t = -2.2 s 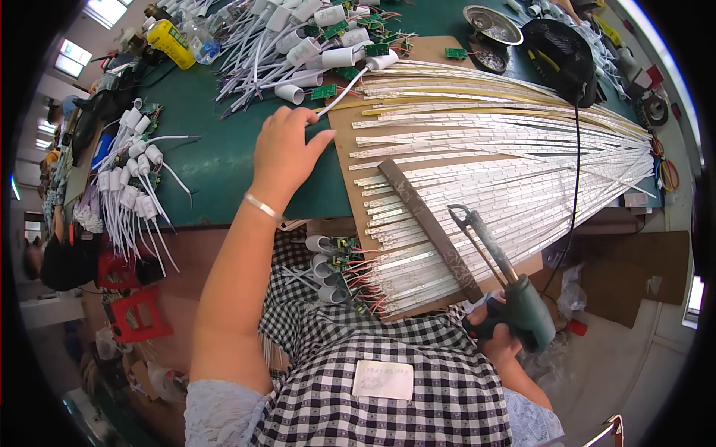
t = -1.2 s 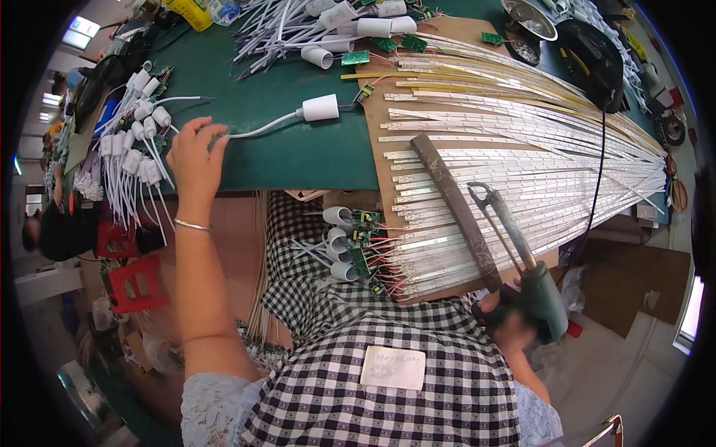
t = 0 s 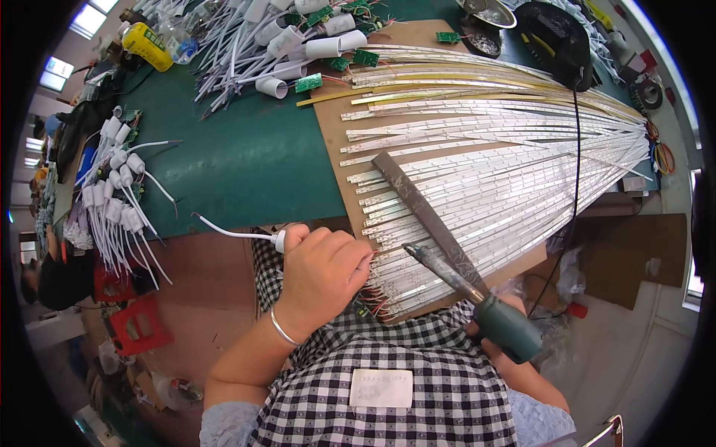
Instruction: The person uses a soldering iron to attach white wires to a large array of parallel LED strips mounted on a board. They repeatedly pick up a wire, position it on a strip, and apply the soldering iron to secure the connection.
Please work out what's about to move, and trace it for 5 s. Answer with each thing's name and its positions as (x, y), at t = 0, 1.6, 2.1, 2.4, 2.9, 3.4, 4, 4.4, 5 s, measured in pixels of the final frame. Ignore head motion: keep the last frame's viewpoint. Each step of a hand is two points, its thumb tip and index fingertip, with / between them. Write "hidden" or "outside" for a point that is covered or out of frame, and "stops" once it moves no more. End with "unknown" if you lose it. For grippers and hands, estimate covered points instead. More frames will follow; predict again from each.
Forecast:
green soldering gun: (492, 313) (475, 313) (470, 312) (479, 314) (490, 305) (494, 301) (489, 303) (480, 311) (475, 312)
right hand: (480, 334)/(475, 322) (459, 345)/(467, 302) (456, 349)/(466, 304) (471, 321)/(469, 307) (470, 333)/(472, 303) (478, 327)/(476, 301) (472, 331)/(471, 304) stops

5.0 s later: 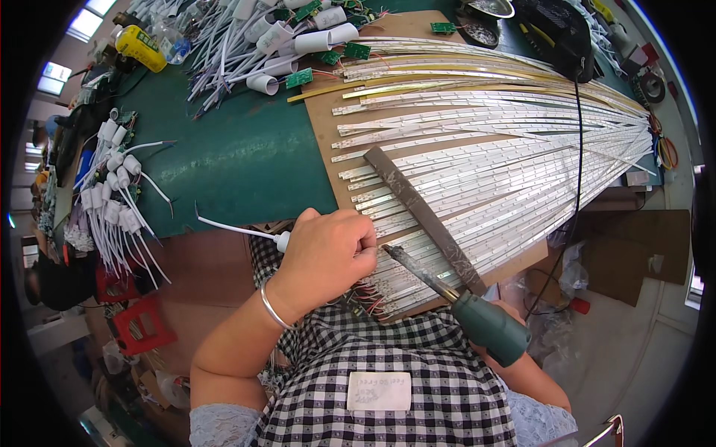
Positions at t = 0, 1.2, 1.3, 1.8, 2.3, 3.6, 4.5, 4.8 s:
green soldering gun: (473, 311) (499, 303) (501, 303) (521, 291) (548, 281) (534, 271) (494, 298) (492, 297)
white socket with wire and circuit board: (286, 241) (287, 243) (288, 244) (292, 256) (286, 259) stops
white socket with wire and circuit board: (312, 42) (312, 42) (312, 42) (312, 42) (329, 16) outside (278, 232) (280, 235)
left hand: (365, 254)/(361, 252) (367, 256)/(365, 259) (368, 257)/(365, 260) (374, 268)/(372, 268) (378, 58)/(378, 48) unknown
right hand: (474, 329)/(469, 302) (479, 332)/(477, 301) (483, 332)/(479, 300) (500, 325)/(493, 284) (527, 312)/(520, 272) (517, 305)/(512, 273) (472, 334)/(475, 300) (473, 331)/(473, 303)

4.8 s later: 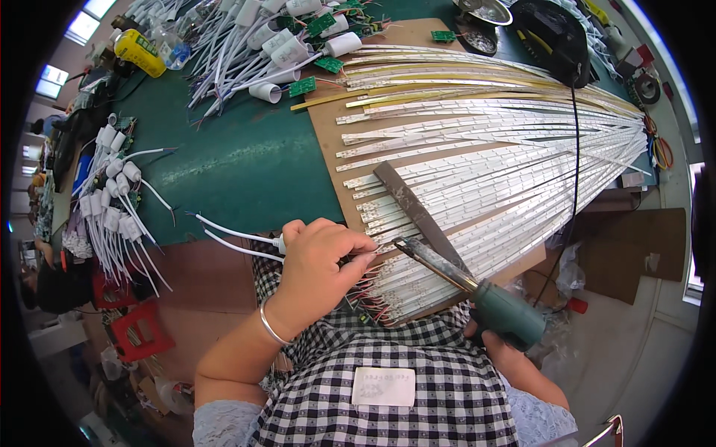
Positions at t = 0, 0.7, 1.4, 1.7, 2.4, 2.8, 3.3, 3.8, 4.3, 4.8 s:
green soldering gun: (492, 299) (490, 306) (481, 311) (477, 308) (475, 310) (486, 313) (483, 309) (476, 310) (474, 309) (485, 310)
right hand: (474, 333)/(474, 305) (475, 334)/(473, 312) (468, 335)/(466, 314) (467, 332)/(465, 309) (463, 338)/(467, 307) (467, 335)/(470, 309) (468, 331)/(468, 307) (460, 339)/(467, 309) (464, 323)/(462, 304) (465, 335)/(468, 309)

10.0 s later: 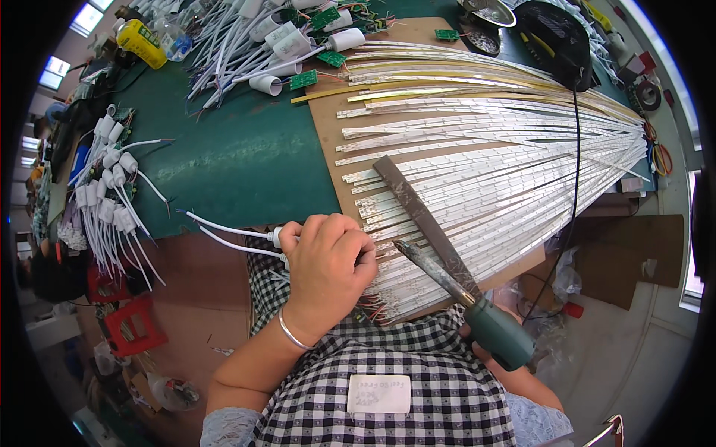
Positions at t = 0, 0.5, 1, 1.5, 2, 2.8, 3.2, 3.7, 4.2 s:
green soldering gun: (484, 316) (499, 306) (500, 305) (510, 296) (521, 288) (526, 288) (522, 281) (521, 287) (516, 287)
white socket with wire and circuit board: (283, 237) (289, 237) (291, 237) (274, 246) (306, 234) stops
white socket with wire and circuit board: (347, 39) (347, 39) (347, 39) (347, 39) (347, 39) (330, 54) (257, 164) (242, 177) (237, 182)
left hand: (366, 250)/(364, 253) (365, 253)/(361, 251) (367, 257)/(363, 254) (326, 258)/(315, 247) (296, 98)/(286, 96) (275, 73)/(269, 68) (230, 168)/(232, 154) (323, 157)/(312, 151) (314, 166)/(306, 168)
right hand: (465, 342)/(469, 309) (483, 331)/(475, 311) (482, 332)/(478, 310) (490, 331)/(485, 293) (501, 320)/(496, 290) (505, 318)/(501, 291) (504, 312)/(500, 278) (500, 319)/(495, 286) (499, 322)/(490, 288)

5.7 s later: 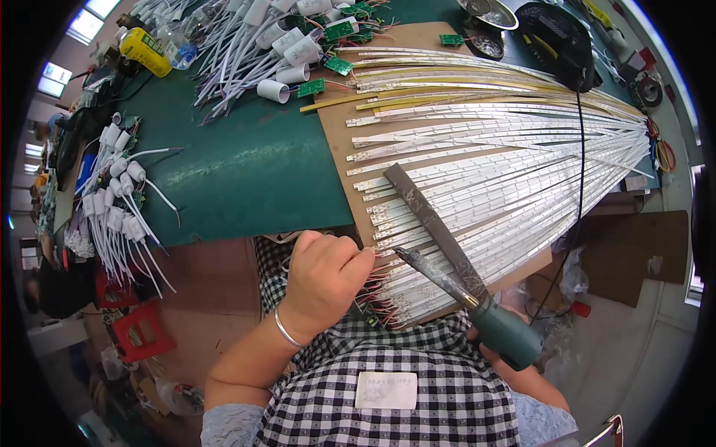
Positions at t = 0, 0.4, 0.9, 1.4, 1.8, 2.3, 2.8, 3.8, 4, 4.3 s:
green soldering gun: (491, 317) (482, 313) (475, 313) (472, 310) (471, 311) (478, 315) (490, 311) (497, 305) stops
left hand: (360, 262)/(369, 256) (361, 260)/(369, 252) (364, 262)/(371, 254) (364, 264)/(371, 254) (364, 265)/(371, 255) (362, 265)/(369, 255) (361, 264)/(368, 256) (364, 264)/(363, 243) (364, 260)/(364, 241) (365, 262)/(364, 255)
right hand: (482, 331)/(478, 317) (469, 338)/(470, 309) (468, 329)/(459, 305) (465, 336)/(462, 313) (462, 335)/(459, 318) (459, 344)/(470, 308) (468, 335)/(472, 310) (477, 335)/(478, 305) stops

